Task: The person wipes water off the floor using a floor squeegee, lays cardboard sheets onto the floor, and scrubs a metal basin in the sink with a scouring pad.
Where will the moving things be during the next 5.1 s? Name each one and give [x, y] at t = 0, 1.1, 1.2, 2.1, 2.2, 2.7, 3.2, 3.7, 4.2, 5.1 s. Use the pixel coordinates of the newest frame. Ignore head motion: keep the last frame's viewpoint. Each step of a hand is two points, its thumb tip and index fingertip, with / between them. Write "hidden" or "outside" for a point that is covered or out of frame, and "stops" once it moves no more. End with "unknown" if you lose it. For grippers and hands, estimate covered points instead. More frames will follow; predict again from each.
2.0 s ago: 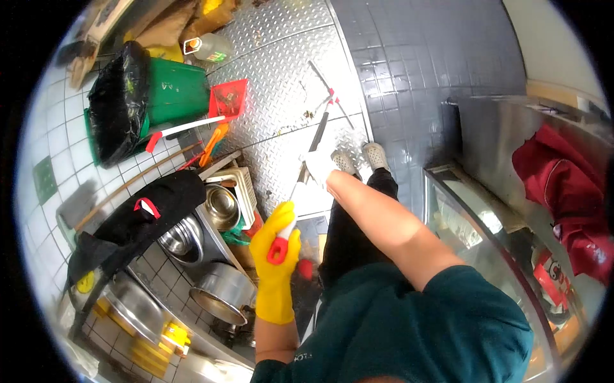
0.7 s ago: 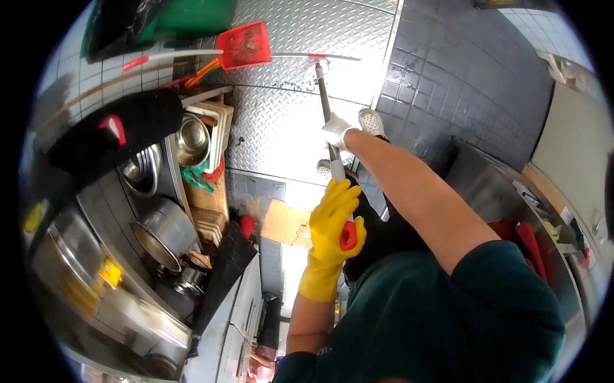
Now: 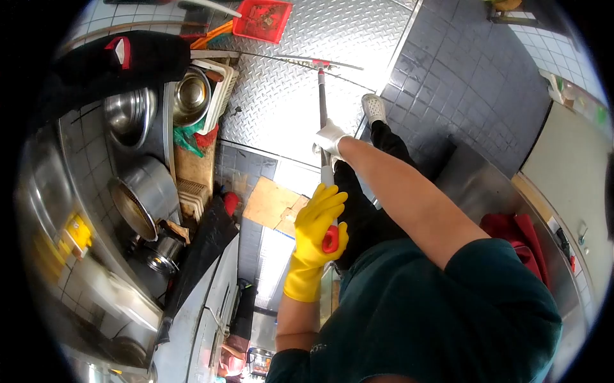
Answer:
long-handled floor squeegee: [323, 115] [338, 138] [330, 143] [288, 175] [284, 191] [307, 196] [295, 224] [274, 252] [287, 215] [300, 222]
left hand: [343, 223]/[344, 207] [342, 233]/[349, 220] [335, 242]/[340, 231] [268, 259]/[264, 249] [275, 285]/[264, 267] [303, 291]/[290, 271] [298, 301]/[287, 288] [275, 314]/[268, 305] [280, 279]/[276, 268] [294, 291]/[288, 278]
right hand: [316, 139]/[323, 131] [334, 141]/[333, 136] [328, 149]/[327, 142] [293, 165]/[295, 162] [289, 185]/[292, 178] [310, 190]/[317, 177] [296, 227]/[310, 210] [273, 264]/[283, 250] [288, 219]/[299, 214] [301, 230]/[309, 217]

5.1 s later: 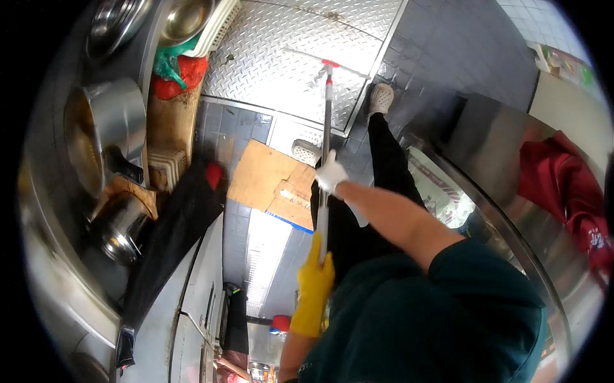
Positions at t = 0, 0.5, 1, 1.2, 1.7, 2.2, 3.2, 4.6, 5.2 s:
long-handled floor squeegee: [326, 148] [328, 146] [311, 75] [301, 59] [277, 68] [287, 95] [451, 31] outside hidden
left hand: [329, 255]/[316, 236] [339, 264]/[322, 245] [317, 185]/[298, 163] [299, 163]/[279, 139] [251, 171]/[241, 149] [270, 237]/[253, 208] [488, 67]/[472, 23] unknown
right hand: [320, 173]/[330, 156] [322, 174]/[338, 151] [298, 104]/[309, 95] [286, 83]/[296, 78] [259, 91]/[266, 88] [268, 128]/[294, 112] [420, 38]/[415, 41] outside outside

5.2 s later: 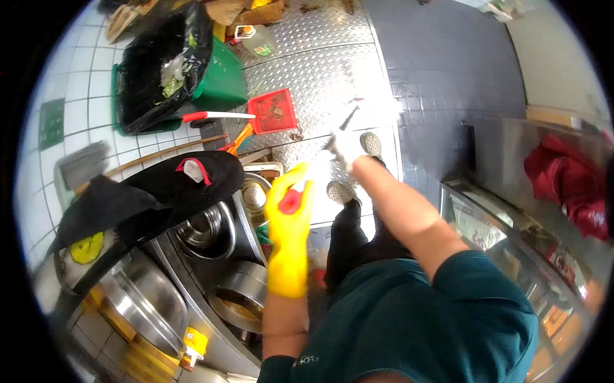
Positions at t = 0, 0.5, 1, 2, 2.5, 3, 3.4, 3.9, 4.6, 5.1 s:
long-handled floor squeegee: [332, 140] [316, 122] [293, 92] outside outside [510, 34] [567, 157] [587, 244] [602, 260] [601, 265]
left hand: [312, 185]/[303, 172] [323, 120]/[315, 113] [526, 45]/outside unknown
right hand: [330, 128]/[325, 142] [320, 102]/[320, 107] [386, 67]/[377, 65] [473, 19]/[448, 9] [493, 181]/[483, 179] [464, 246]/[465, 247] [581, 219]/[591, 212] unknown

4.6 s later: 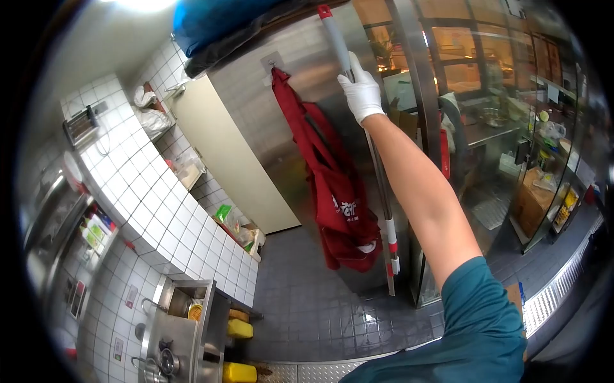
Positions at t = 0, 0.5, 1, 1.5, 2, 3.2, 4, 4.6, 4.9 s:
long-handled floor squeegee: [375, 158] [380, 154] [392, 176] [388, 178] [401, 193] stops
left hand: [317, 362]/[313, 360] [314, 359]/[314, 359] [312, 382]/[314, 382] outside outside [310, 381]/[311, 375] [433, 324]/[430, 317] [470, 339]/[474, 328] [464, 344]/[467, 331]
right hand: [342, 79]/[351, 55] [338, 69]/[341, 44] [333, 72]/[335, 56] [300, 132]/[301, 113] [341, 333]/[332, 316] outside outside [496, 356]/[497, 360] [501, 338]/[500, 341]

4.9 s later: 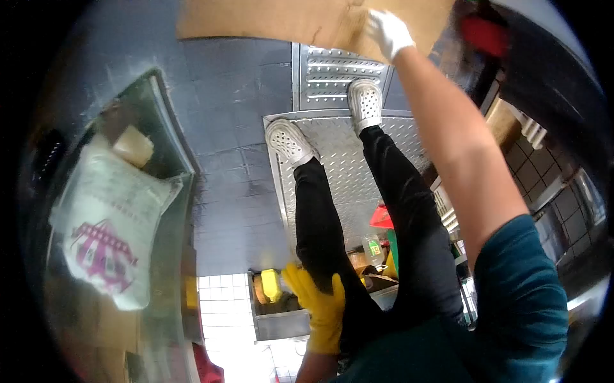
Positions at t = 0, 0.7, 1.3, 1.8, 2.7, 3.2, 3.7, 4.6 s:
flattened cardboard sheet: [312, 19] outside hidden outside outside [302, 380] outside [197, 258]
right hand: [370, 14]/[370, 14] outside unknown

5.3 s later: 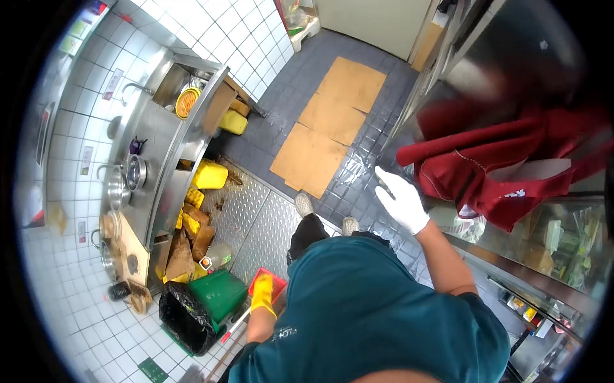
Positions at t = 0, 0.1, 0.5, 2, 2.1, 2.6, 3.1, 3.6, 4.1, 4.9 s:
left hand: [269, 276]/[271, 279] [277, 284]/[279, 289] [259, 249]/[259, 250] [246, 159]/[244, 166] [246, 158]/[244, 165] [227, 164]/[229, 173] [253, 156]/[258, 166] [240, 183]/[246, 192] [226, 251]/[232, 257] [175, 257]/[179, 259]
right hand: [380, 191]/[379, 172] [375, 192]/[374, 171] [335, 166]/[338, 150] [344, 47]/[350, 47] [335, 40]/[341, 40] [239, 45]/[239, 43] [199, 66]/[197, 68] [171, 109]/[166, 111] [149, 160]/[148, 158] [133, 167]/[139, 165]

